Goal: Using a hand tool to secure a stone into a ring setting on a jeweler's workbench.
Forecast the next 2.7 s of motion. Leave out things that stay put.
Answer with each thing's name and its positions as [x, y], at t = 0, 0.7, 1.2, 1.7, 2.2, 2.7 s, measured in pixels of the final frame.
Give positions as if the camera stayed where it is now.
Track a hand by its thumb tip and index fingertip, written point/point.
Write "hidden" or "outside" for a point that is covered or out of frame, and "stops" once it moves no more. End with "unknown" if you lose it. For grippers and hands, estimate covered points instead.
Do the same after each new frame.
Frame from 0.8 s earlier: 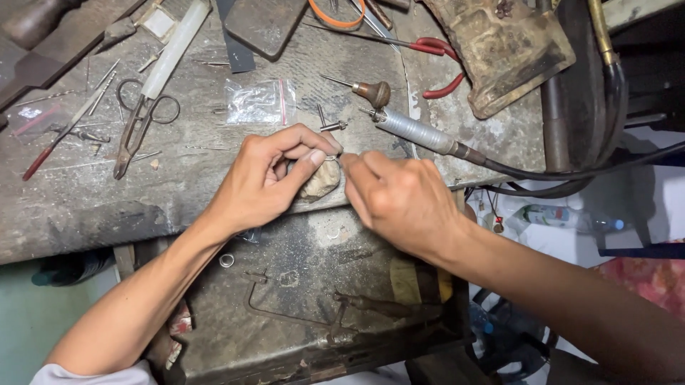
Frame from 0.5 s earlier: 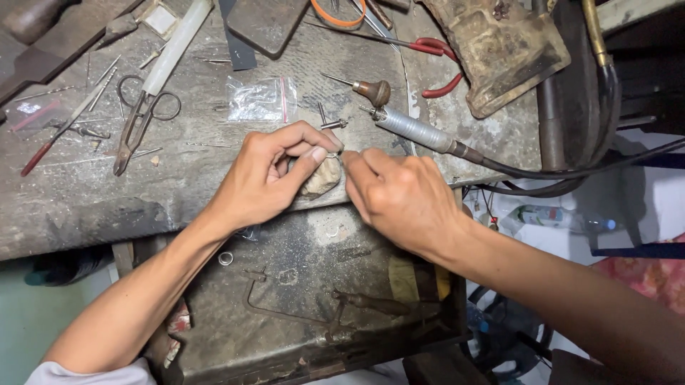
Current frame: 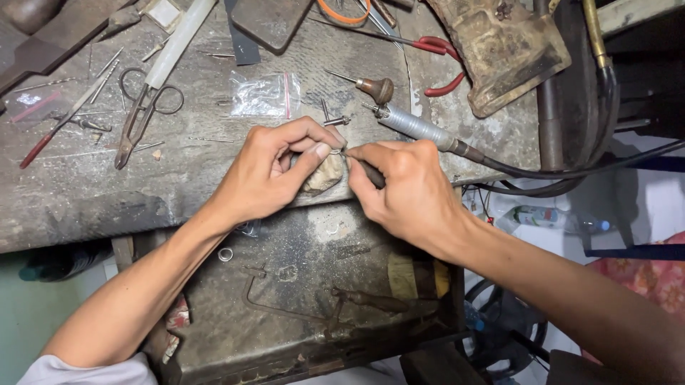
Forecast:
small dark-handled stone-setting tool: [366, 168] [350, 161] [349, 160] [350, 159] [366, 168] [362, 168]
right hand: [353, 160]/[351, 163] [351, 166]/[350, 157] [347, 164]/[352, 153] [350, 163]/[353, 162] [351, 161]/[346, 158] [352, 162]/[367, 176]

